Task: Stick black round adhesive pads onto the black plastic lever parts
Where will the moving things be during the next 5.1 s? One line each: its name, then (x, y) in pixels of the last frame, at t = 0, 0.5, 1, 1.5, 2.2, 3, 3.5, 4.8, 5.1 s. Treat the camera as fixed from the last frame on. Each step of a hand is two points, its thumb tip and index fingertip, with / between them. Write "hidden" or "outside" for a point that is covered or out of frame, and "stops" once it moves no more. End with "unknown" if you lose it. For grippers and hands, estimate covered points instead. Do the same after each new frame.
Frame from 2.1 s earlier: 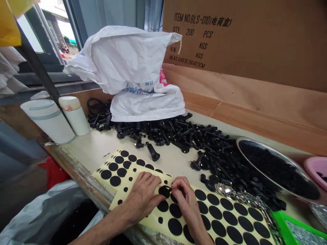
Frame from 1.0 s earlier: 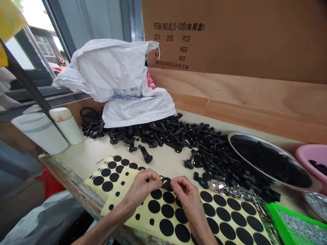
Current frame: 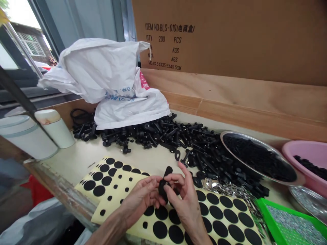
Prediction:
black plastic lever: (165, 182) (155, 173) (157, 175) (157, 175) (157, 175) (157, 175) (157, 175) (139, 182) (73, 226)
black round adhesive pad: (177, 155) (172, 172) (159, 183) (159, 184) (159, 185) (159, 185) (159, 185) (138, 197) hidden
left hand: (159, 181)/(164, 181) (156, 175)/(158, 174) (156, 175)/(158, 173) (156, 175)/(158, 173) (156, 176)/(159, 174) (156, 176)/(159, 174) (158, 179)/(160, 173) (138, 195)/(142, 180) (69, 233)/(88, 206)
right hand: (167, 183)/(177, 163) (177, 178)/(176, 181) (166, 181)/(166, 191) (165, 181)/(165, 190) (165, 181)/(164, 190) (164, 181)/(165, 190) (165, 182)/(166, 190) (140, 198)/(142, 193) (157, 192)/(154, 191)

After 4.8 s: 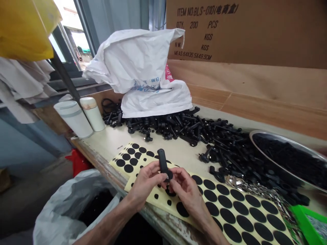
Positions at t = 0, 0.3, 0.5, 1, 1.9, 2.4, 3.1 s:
black plastic lever: (164, 165) (115, 188) hidden hidden hidden hidden hidden
black round adhesive pad: hidden (172, 180) (172, 180) (172, 180) (185, 173) (186, 179) (197, 170)
left hand: (169, 173)/(170, 163) (118, 190)/(128, 175) (144, 187)/(149, 178) (169, 194)/(173, 183) (175, 167)/(180, 169) (185, 177)/(191, 177) (165, 177)/(175, 182)
right hand: (170, 177)/(169, 174) (183, 175)/(179, 175) (177, 179)/(175, 181) (180, 181)/(176, 180) (190, 175)/(188, 180) (193, 178)/(192, 181) (206, 172)/(207, 177)

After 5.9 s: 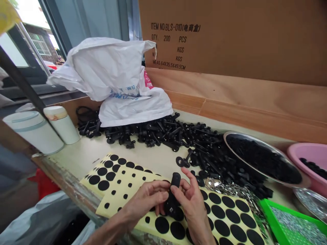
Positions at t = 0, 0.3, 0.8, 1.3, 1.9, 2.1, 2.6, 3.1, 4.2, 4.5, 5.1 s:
black plastic lever: (173, 193) (168, 194) (154, 172) (154, 172) (154, 172) (154, 173) (154, 172) (154, 173) hidden hidden hidden
black round adhesive pad: (180, 162) (175, 161) (169, 182) (158, 182) (159, 182) (158, 182) (158, 183) (158, 183) hidden hidden hidden
left hand: (170, 194)/(172, 189) (169, 193)/(175, 194) (154, 170)/(158, 170) (155, 171)/(158, 170) (155, 171)/(158, 171) (155, 171)/(157, 171) (155, 173)/(157, 171) (157, 178)/(157, 172) (72, 211)/(79, 199) (139, 203)/(144, 201) (141, 205)/(148, 199)
right hand: (174, 183)/(182, 169) (169, 185)/(178, 170) (176, 181)/(176, 192) (165, 181)/(166, 193) (165, 181)/(165, 192) (165, 182)/(165, 192) (164, 181)/(165, 191) (169, 184)/(164, 189) (157, 202)/(157, 205) (156, 206)/(156, 210) (158, 211)/(154, 211)

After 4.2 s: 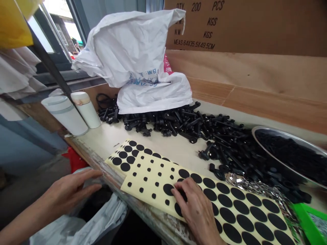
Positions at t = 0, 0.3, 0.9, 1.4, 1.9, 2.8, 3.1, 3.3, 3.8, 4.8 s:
black plastic lever: (204, 152) (204, 152) (204, 152) (204, 152) (204, 152) (204, 152) (204, 152) (204, 152) (196, 148) (177, 169)
black round adhesive pad: (168, 189) (168, 189) (169, 192) (170, 189) (173, 196) (184, 173) (196, 176) (202, 180) (203, 170) (205, 154)
left hand: (102, 185)/(106, 175) (159, 187)/(164, 185) (160, 189)/(167, 184) (162, 187)/(169, 188) (158, 197)/(169, 190) (178, 173)/(176, 176) (187, 166)/(188, 175) (205, 150)/(203, 152) (205, 148)/(205, 153) (186, 166)/(186, 171)
right hand: (177, 188)/(176, 191) (175, 191)/(175, 195) (177, 196)/(173, 195) (180, 193)/(174, 191) (182, 200)/(174, 197) (191, 177)/(189, 175) (199, 179)/(198, 187) (214, 187)/(212, 192) (224, 175)/(229, 169) (189, 182)/(205, 165)

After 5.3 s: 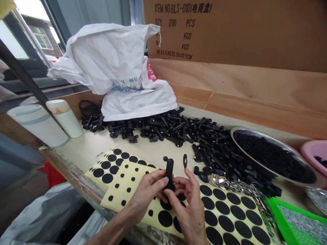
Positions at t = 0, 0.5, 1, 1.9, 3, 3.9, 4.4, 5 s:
black plastic lever: (169, 175) (161, 168) (161, 168) (161, 168) (161, 170) (152, 179) hidden hidden
black round adhesive pad: (185, 161) (168, 180) (165, 179) (165, 178) (167, 179) (154, 195) hidden hidden
left hand: (169, 177)/(173, 173) (160, 167)/(164, 165) (160, 169)/(164, 167) (160, 168)/(165, 167) (165, 174)/(166, 169) (157, 184)/(159, 182) (96, 199)/(97, 188) (165, 191)/(169, 179)
right hand: (171, 187)/(185, 169) (175, 181)/(175, 191) (172, 180)/(173, 190) (171, 179)/(172, 190) (171, 180)/(172, 189) (168, 182)/(162, 190) (173, 183)/(171, 181) (174, 181)/(173, 180)

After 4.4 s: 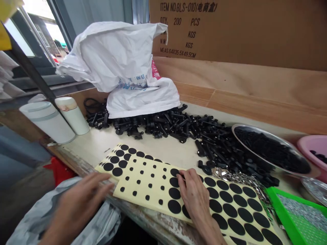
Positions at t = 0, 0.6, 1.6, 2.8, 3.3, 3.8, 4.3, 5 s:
black plastic lever: hidden hidden hidden (185, 160) (179, 162) (171, 158) stops
black round adhesive pad: (175, 172) (175, 171) (185, 168) (199, 150) (193, 150) (192, 157) (178, 167) (178, 166)
left hand: (111, 189)/(111, 179) (173, 182)/(176, 171) (181, 167)/(180, 172) (184, 155)/(184, 151) (181, 161)/(182, 160) (172, 156)/(172, 157) stops
right hand: (180, 175)/(178, 173) (181, 173)/(180, 173) (190, 168)/(187, 173) (195, 164)/(197, 156) (186, 167)/(194, 157) (196, 167)/(197, 165) (186, 168)/(185, 178) (184, 167)/(184, 177)

